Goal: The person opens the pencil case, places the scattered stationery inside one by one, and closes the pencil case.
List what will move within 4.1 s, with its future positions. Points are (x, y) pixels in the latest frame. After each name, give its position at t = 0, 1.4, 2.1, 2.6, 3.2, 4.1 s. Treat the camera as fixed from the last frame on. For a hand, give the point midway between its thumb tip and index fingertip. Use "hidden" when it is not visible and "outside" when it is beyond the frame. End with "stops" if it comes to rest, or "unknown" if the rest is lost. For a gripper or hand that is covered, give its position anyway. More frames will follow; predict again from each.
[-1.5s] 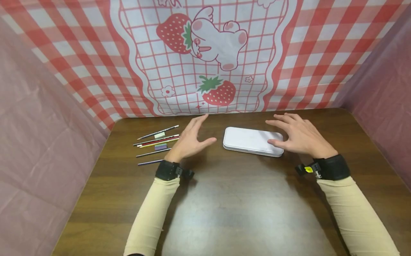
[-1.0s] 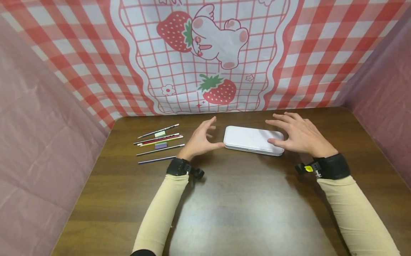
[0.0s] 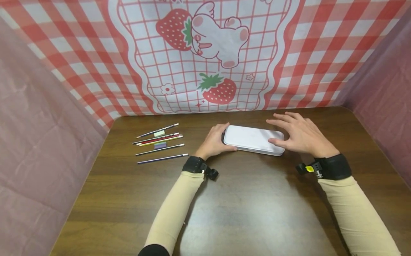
right hand: (272, 132) (256, 134) (256, 139) (252, 139) (252, 144) (254, 140)

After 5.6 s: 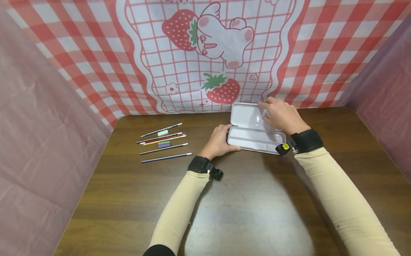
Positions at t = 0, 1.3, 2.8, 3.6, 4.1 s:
right hand: (264, 112) (268, 112) (287, 137) stops

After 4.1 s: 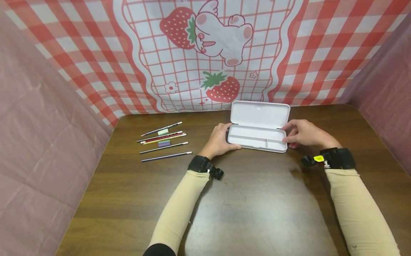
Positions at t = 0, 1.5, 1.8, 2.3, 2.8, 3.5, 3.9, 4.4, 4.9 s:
left hand: (239, 135) (240, 135) (240, 134) (238, 120) (232, 118) (204, 115) (185, 116) (161, 120) (156, 124)

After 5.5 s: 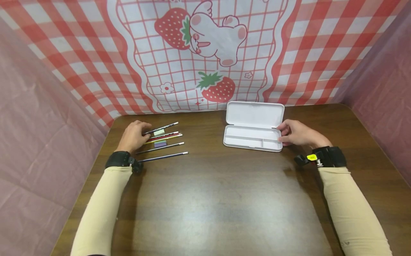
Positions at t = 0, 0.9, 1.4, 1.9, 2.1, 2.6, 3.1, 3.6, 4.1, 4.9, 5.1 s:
dark patterned pencil with white end: (158, 129) (159, 131) (159, 130) (157, 130) (155, 129) (156, 122) (160, 115) (161, 114) (169, 118) (183, 122) (186, 121)
left hand: (156, 131) (155, 132) (156, 132) (154, 133) (152, 131) (150, 124) (153, 119) (155, 118) (163, 120) (178, 123) (181, 122)

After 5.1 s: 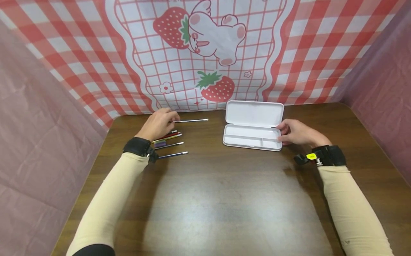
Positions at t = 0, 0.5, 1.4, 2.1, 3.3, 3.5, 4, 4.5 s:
dark patterned pencil with white end: (186, 121) (196, 122) (214, 124) (225, 125) (246, 127) (249, 126) (253, 125) (257, 128)
left hand: (180, 122) (191, 122) (206, 124) (219, 124) (237, 125) (239, 124) (244, 123) (247, 126)

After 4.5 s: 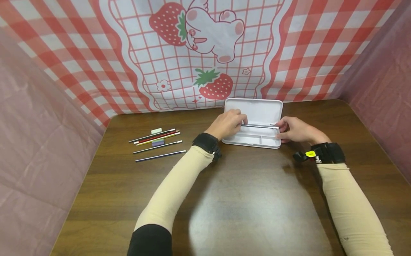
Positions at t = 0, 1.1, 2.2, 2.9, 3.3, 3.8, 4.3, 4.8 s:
dark patterned pencil with white end: (256, 126) (253, 132) (252, 132) stops
left hand: (246, 125) (247, 128) (246, 129) (251, 124) (250, 120) (249, 115) (247, 115) (238, 116)

